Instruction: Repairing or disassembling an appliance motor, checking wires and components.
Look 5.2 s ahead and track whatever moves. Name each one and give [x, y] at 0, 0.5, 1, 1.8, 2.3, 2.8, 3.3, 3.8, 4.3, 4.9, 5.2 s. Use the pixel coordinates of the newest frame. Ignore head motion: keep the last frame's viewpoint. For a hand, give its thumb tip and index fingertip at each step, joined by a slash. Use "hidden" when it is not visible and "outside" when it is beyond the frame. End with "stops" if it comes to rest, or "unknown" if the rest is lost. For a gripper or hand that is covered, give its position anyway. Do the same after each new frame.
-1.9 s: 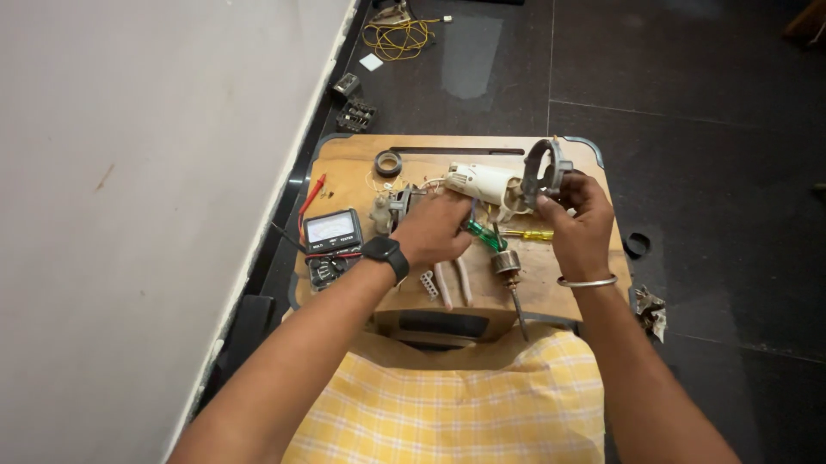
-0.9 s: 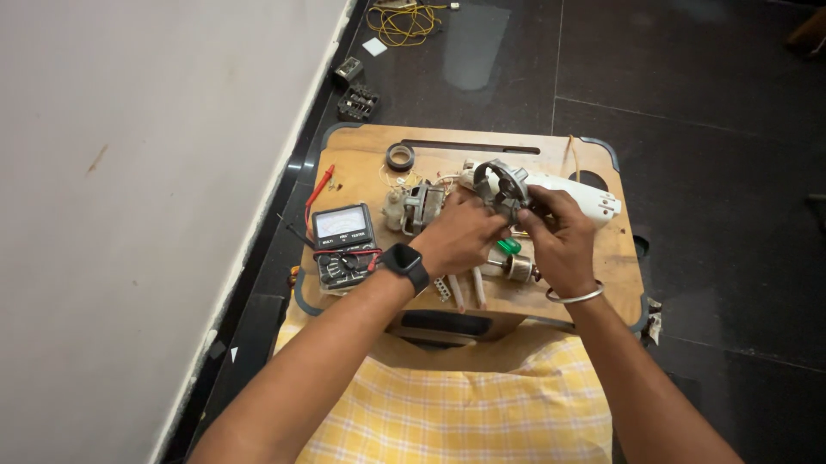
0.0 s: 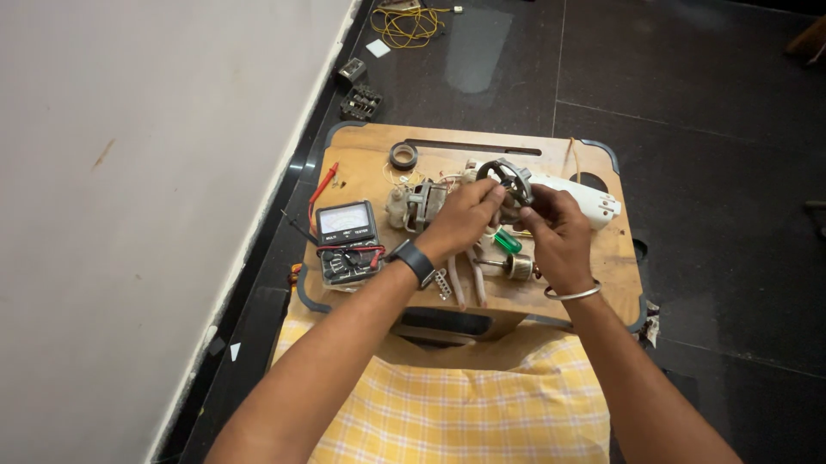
grey metal motor end cover with white bracket: [505, 187] [562, 176] [547, 180] [504, 186] [504, 186] [508, 182] [502, 185] [498, 188] [494, 189] [486, 190] [486, 186]
left hand: [503, 189]/[503, 209] [475, 183]/[481, 193] [494, 210]/[499, 199] [494, 213]/[502, 212] [501, 192]/[499, 189] [506, 199]/[501, 198] [503, 192]/[502, 185] [502, 194]/[496, 181] [497, 198]/[486, 176] [498, 196]/[501, 192] [501, 195]/[495, 189]
right hand: [523, 211]/[528, 190] [585, 196]/[587, 177] [572, 197]/[573, 176] [531, 209]/[542, 190] [529, 210]/[536, 191] [532, 206]/[540, 184] [524, 209]/[531, 186] [515, 213]/[544, 207] [504, 218]/[531, 217] [504, 220]/[530, 209] [503, 220]/[525, 211]

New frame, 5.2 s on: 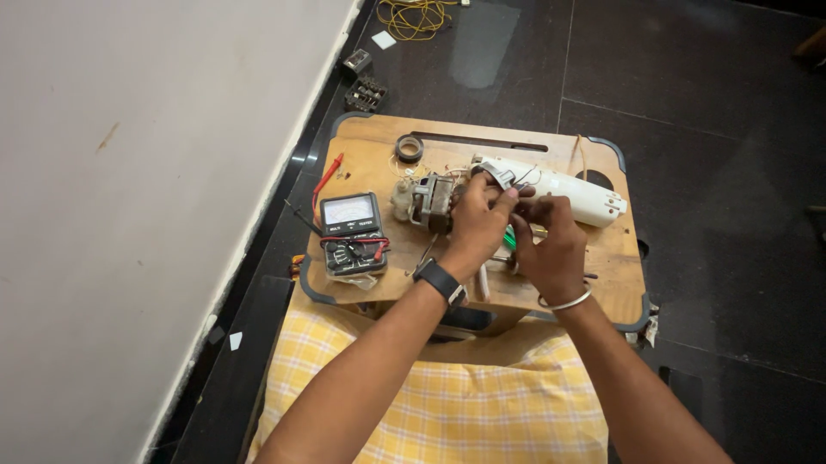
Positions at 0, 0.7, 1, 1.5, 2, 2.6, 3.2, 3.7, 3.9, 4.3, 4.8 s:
grey metal motor end cover with white bracket: [498, 180] [507, 184] [506, 187] [486, 193] [477, 206] [478, 205] [472, 197] [474, 194] [476, 198] [480, 196] [521, 196]
motor stator with copper windings and wires: [431, 201] [431, 201] [431, 201] [431, 201] hidden hidden [442, 201] [442, 190] [443, 191] stops
left hand: [513, 190]/[507, 183] [517, 192]/[510, 180] [515, 194]/[506, 194] [488, 191]/[487, 195] [470, 200]/[470, 207] [468, 202]/[460, 200] [444, 240]/[451, 171] [444, 227]/[453, 171] [439, 238]/[452, 173] [447, 234]/[454, 172] [445, 232]/[453, 174]
right hand: [515, 216]/[538, 207] [522, 188]/[525, 182] [536, 187]/[536, 183] [561, 182]/[561, 185] [566, 197]/[565, 199] [483, 227]/[497, 218] [486, 220]/[495, 202] [479, 233]/[495, 174] [480, 236]/[472, 158] [491, 228]/[478, 162] [514, 240]/[508, 159]

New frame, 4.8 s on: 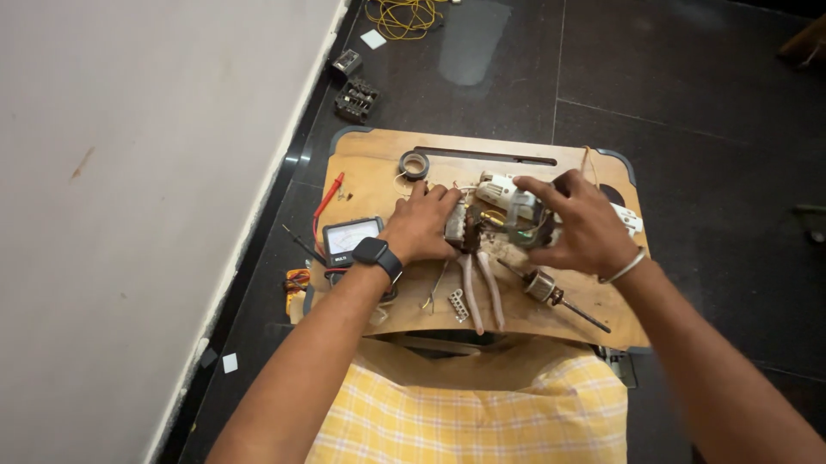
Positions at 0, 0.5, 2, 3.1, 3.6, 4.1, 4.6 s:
grey metal motor end cover with white bracket: [529, 218] [607, 213] [562, 250] [543, 242] [555, 242] stops
motor stator with copper windings and wires: [460, 224] [459, 230] [471, 186] [437, 152] [442, 158] [459, 181] [468, 188]
motor rotor with long shaft: [541, 286] [541, 286] [541, 286] [541, 286] [537, 284] [572, 248] [787, 165]
left hand: [451, 257]/[456, 195] [445, 269]/[469, 190] [481, 231]/[458, 152] [462, 195]/[434, 126] [465, 197]/[437, 129] [477, 228]/[454, 146] [484, 237]/[457, 147]
right hand: [525, 265]/[516, 181] [600, 258]/[600, 183] [562, 288]/[549, 220] [554, 242]/[550, 229] [528, 308]/[542, 269] [562, 266]/[566, 244] [769, 188]/[772, 160]

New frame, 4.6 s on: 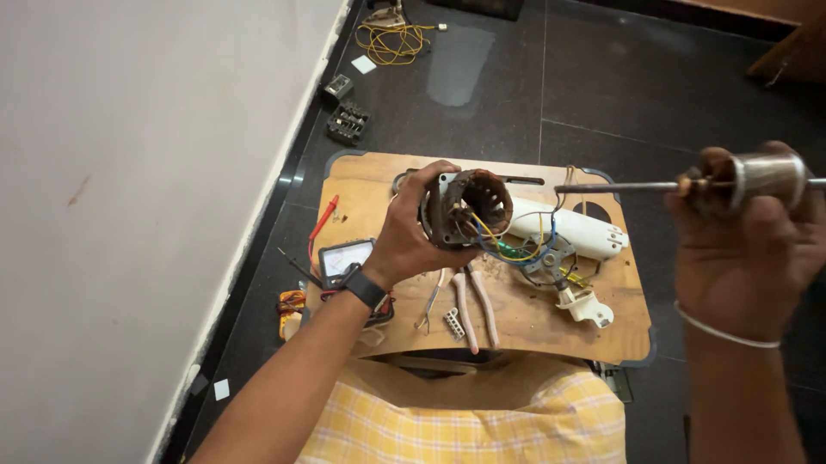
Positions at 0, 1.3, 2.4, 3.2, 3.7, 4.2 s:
motor stator with copper windings and wires: [466, 208] [480, 221] [471, 213] [473, 215] [477, 223] [469, 214]
motor rotor with long shaft: [764, 182] [577, 215] [666, 172] [724, 179] [531, 220] [510, 207]
left hand: [479, 253]/[452, 166] [485, 262]/[461, 184] [485, 254]/[450, 174] [482, 258]/[453, 178] [487, 261]/[461, 186] [488, 251]/[450, 178]
right hand: [749, 204]/[751, 178] [571, 244]/[590, 176] [686, 185]/[660, 162] outside/[721, 148] [529, 251]/[533, 197] [539, 234]/[522, 190]

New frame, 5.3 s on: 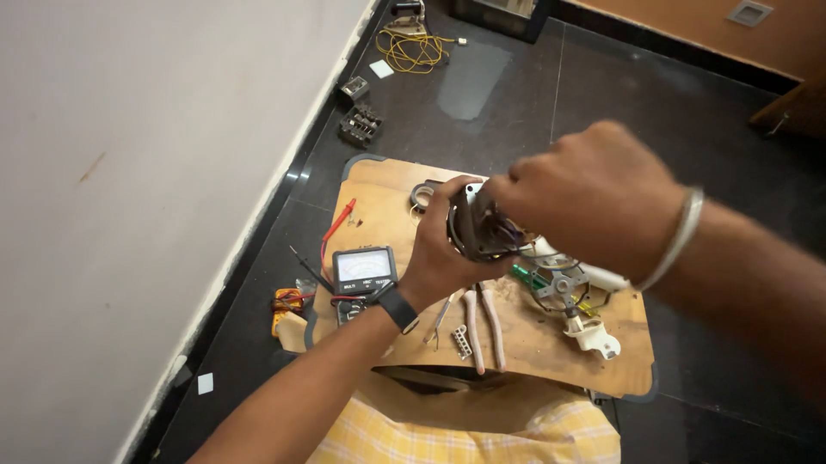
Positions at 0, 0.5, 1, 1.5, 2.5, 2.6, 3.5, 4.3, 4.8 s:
grey metal motor end cover with white bracket: [561, 282] [561, 282] [561, 282] [561, 282] [561, 285] [558, 281] [755, 167] [602, 287] [643, 283]
motor stator with copper windings and wires: [484, 222] [480, 219] [488, 222] [497, 213] [531, 210] [529, 209] [522, 226] [528, 247] [536, 271]
motor rotor with long shaft: hidden [506, 204] [507, 211] [509, 203] [493, 190] [496, 190] [513, 210] [511, 234] [503, 272]
left hand: [514, 263]/[477, 181] [513, 261]/[472, 180] [510, 259]/[471, 181] [515, 254]/[484, 177] [504, 241]/[464, 178] [506, 243]/[466, 179] [514, 265]/[483, 185] [503, 276]/[478, 219] [472, 301]/[484, 232]
right hand: [541, 224]/[534, 192] [560, 168]/[561, 161] [558, 159]/[588, 200] [546, 172]/[542, 163] [524, 315]/[586, 260] [521, 316]/[577, 255] [683, 237]/[757, 105] [613, 296]/[588, 261] [655, 293]/[627, 253]

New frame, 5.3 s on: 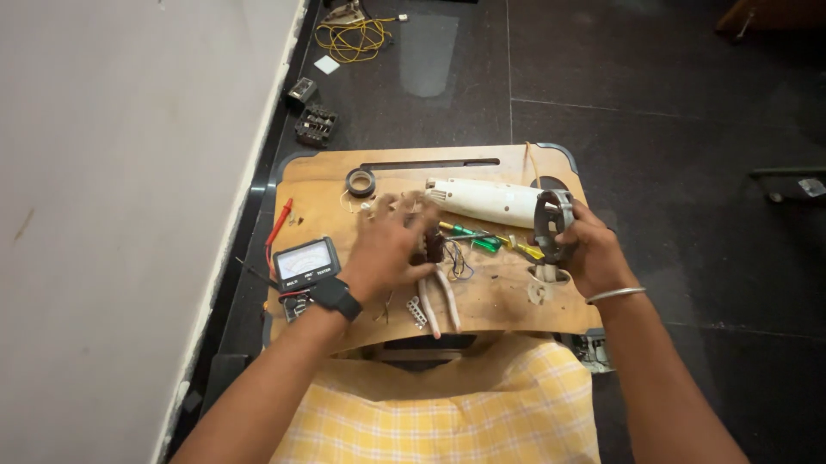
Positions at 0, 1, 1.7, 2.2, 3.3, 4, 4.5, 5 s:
grey metal motor end cover with white bracket: [554, 226] [560, 218] [562, 220] [525, 218] [526, 217] [562, 213] [538, 217] [531, 218]
motor stator with copper windings and wires: [427, 242] [427, 242] [427, 242] [427, 242] [427, 242] [426, 268] [433, 275] [437, 274]
left hand: [429, 270]/[436, 207] [472, 232]/[460, 228] [485, 267]/[479, 258] [484, 235]/[482, 233] [478, 213]/[484, 213] [451, 201]/[460, 207] [466, 206]/[477, 219] [474, 220]/[473, 222]
right hand: [566, 236]/[544, 199] [569, 231]/[550, 199] [567, 229]/[549, 196] [527, 249]/[514, 197] [530, 234]/[517, 197] [568, 230]/[552, 187] [538, 234]/[527, 202] [533, 245]/[522, 201]

